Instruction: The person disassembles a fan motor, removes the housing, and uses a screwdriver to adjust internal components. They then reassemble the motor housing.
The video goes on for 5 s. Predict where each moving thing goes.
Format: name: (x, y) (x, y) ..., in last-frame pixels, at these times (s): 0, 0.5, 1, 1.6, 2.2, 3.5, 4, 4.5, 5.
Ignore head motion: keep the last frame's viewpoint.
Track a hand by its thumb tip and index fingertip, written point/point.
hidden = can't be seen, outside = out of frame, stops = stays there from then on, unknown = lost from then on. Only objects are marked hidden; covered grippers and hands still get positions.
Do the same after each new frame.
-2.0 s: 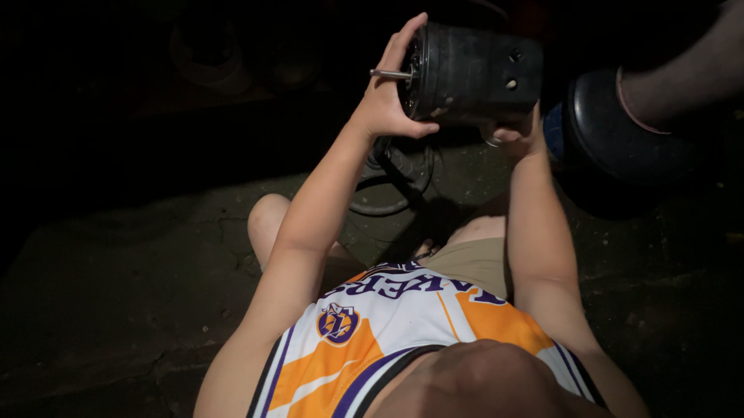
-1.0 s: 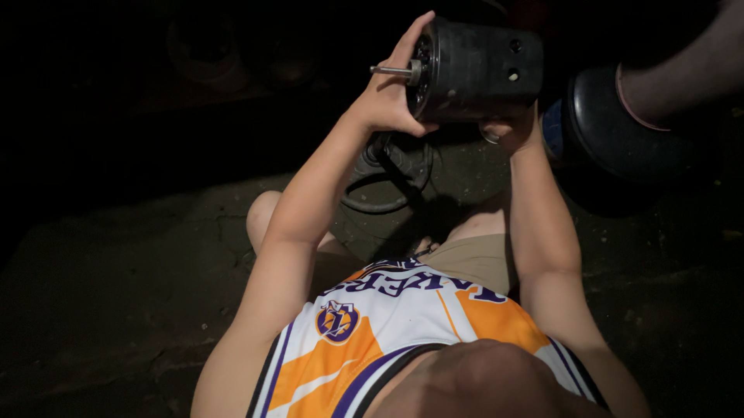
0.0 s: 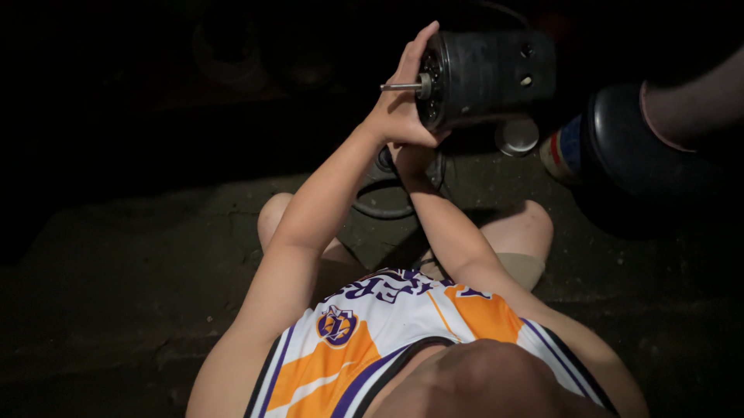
black fan motor on pedestal stand: (486, 75) (539, 15) (498, 88) (508, 106) (499, 98) (474, 187) (502, 181) (521, 154) (518, 150)
left hand: (444, 133)/(430, 28) (513, 90)/outside (500, 166)/(419, 91) (467, 232)/(425, 112) (516, 140)/(521, 41) (478, 216)/(438, 164) (510, 207)/(482, 168) (531, 181)/(502, 160) (526, 175)/(499, 158)
right hand: (416, 114)/(393, 104) (459, 70)/(429, 59) (451, 123)/(416, 107) (460, 180)/(450, 162) (519, 197)/(514, 177) (639, 267)/(620, 246) (710, 217)/(703, 189) (733, 156)/(705, 137) (718, 139)/(685, 126)

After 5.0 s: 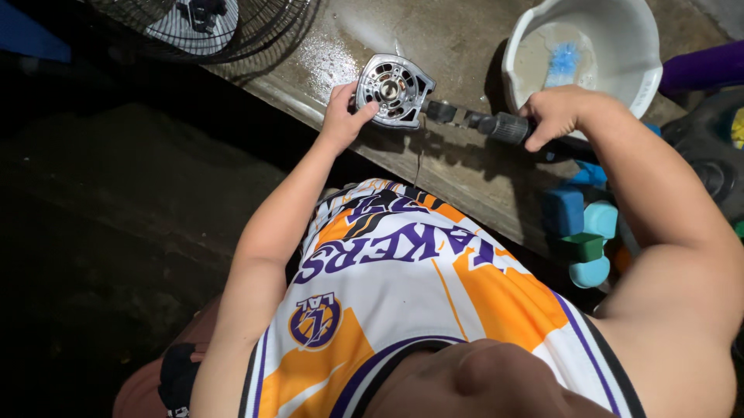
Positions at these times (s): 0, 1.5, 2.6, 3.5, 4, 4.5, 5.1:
black fan motor on pedestal stand: (393, 92) (368, 92) (370, 103) (387, 106) (386, 100) stops
left hand: (375, 107)/(362, 81) (286, 104)/(311, 118) (349, 141)/(351, 39) (360, 140)/(373, 54) (373, 132)/(377, 57) (371, 126)/(377, 59) (366, 126)/(376, 63)
right hand: (533, 151)/(522, 133) (290, 148)/(292, 140) (468, 148)/(459, 147) (397, 157)/(434, 105) (389, 145)/(411, 58) (390, 140)/(413, 64) (393, 143)/(403, 59)

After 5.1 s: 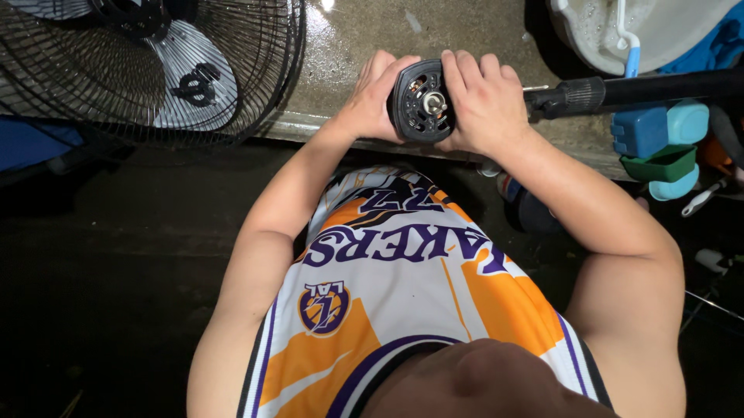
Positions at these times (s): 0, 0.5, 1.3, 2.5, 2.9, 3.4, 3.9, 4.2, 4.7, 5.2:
black fan motor on pedestal stand: (430, 102) (426, 107) (422, 97) (415, 96) (406, 94) stops
red and yellow screwdriver: hidden hidden hidden hidden hidden (435, 144) (399, 150) (415, 146) (436, 144) (435, 143)
small silver screw: hidden hidden hidden hidden hidden hidden (371, 125) (385, 127) (408, 130) (411, 135)
small silver screw: hidden hidden hidden hidden (351, 112) (352, 117) (357, 128) (371, 131) hidden hidden
left hand: (414, 128)/(415, 59) (409, 133)/(415, 62) (403, 129)/(414, 56) (376, 123)/(388, 60) (341, 116)/(358, 85) (339, 121)/(360, 85) (358, 138)/(383, 95) (365, 138)/(392, 102) (381, 118)/(398, 127) (402, 127)/(406, 135)
right hand: (448, 143)/(448, 52) (443, 145)/(444, 56) (444, 140)/(438, 45) (439, 151)/(432, 43) (442, 126)/(455, 14) (409, 128)/(415, 120) (377, 137)/(375, 124) (391, 136)/(397, 132) (409, 134)/(415, 129) (404, 142)/(413, 129)

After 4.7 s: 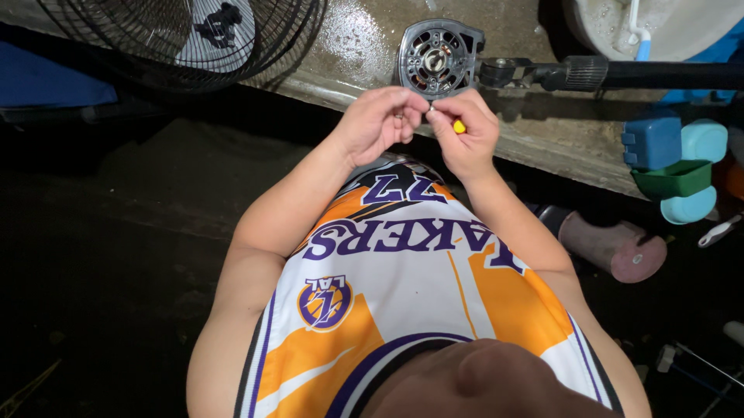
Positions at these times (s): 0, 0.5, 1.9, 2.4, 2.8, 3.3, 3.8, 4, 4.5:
red and yellow screwdriver: (458, 125) (457, 125) (498, 128) (415, 121) (394, 74) outside outside outside outside
small silver screw: (431, 108) (432, 115) (471, 110) (389, 101) (365, 56) outside outside outside outside
small silver screw: hidden hidden (408, 110) (350, 80) (288, 12) outside outside outside outside
left hand: (404, 94)/(420, 105) (424, 105)/(427, 114) (403, 112)/(428, 72) (341, 76)/(367, 57) (302, 25)/(318, 44) outside outside outside outside
right hand: (431, 113)/(438, 107) (424, 121)/(436, 108) (469, 111)/(477, 103) (390, 103)/(395, 95) (369, 59)/(372, 51) outside outside outside outside

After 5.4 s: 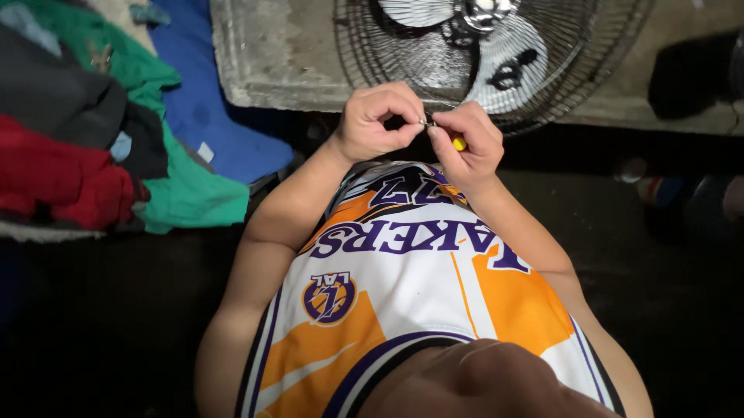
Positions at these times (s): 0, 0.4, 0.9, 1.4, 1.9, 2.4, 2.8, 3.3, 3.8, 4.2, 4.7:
red and yellow screwdriver: (458, 143) (508, 184) (602, 227) (658, 237) (681, 189) (711, 151) outside outside outside outside outside
small silver screw: (429, 123) (476, 161) (568, 200) (635, 217) (652, 166) (655, 133) (663, 123) (699, 125) (701, 119) (708, 100) outside
left hand: (419, 126)/(412, 120) (464, 163)/(468, 149) (554, 200)/(557, 185) (604, 192)/(614, 190) (647, 149)/(640, 164) (655, 128)/(648, 137) (659, 117)/(656, 131) (692, 120)/(692, 130) (695, 113)/(694, 124) (703, 99)/(700, 107) outside
right hand: (432, 127)/(438, 117) (477, 165)/(488, 158) (569, 207)/(585, 202) (632, 218)/(647, 217) (655, 169)/(668, 166) (688, 153)/(711, 138) outside outside outside outside outside

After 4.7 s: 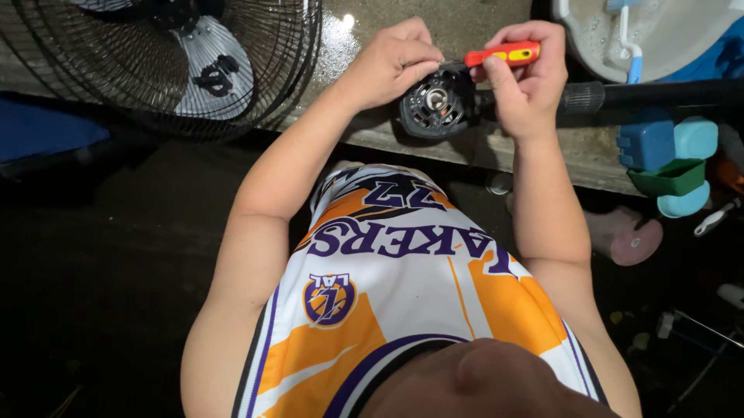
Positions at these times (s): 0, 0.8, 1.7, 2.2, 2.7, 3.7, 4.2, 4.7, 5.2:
black fan motor on pedestal stand: (438, 102) (438, 102) (419, 84) (409, 84) (404, 84) (400, 84) (397, 85) (396, 89) (394, 92)
red and yellow screwdriver: (491, 56) (474, 54) (446, 43) (433, 50) (434, 55) (429, 48) (431, 57) (428, 57) (434, 62)
left hand: (435, 68)/(438, 60) (435, 89)/(438, 78) (412, 139)/(402, 33) (408, 129)/(403, 42) stops
right hand: (489, 58)/(515, 43) (457, 65)/(478, 29) (439, 56)/(441, 26) (439, 61)/(437, 35) (449, 51)/(452, 40) (427, 44)/(448, 37) (446, 41)/(437, 24) (435, 39)/(457, 37) (437, 39)/(462, 47)

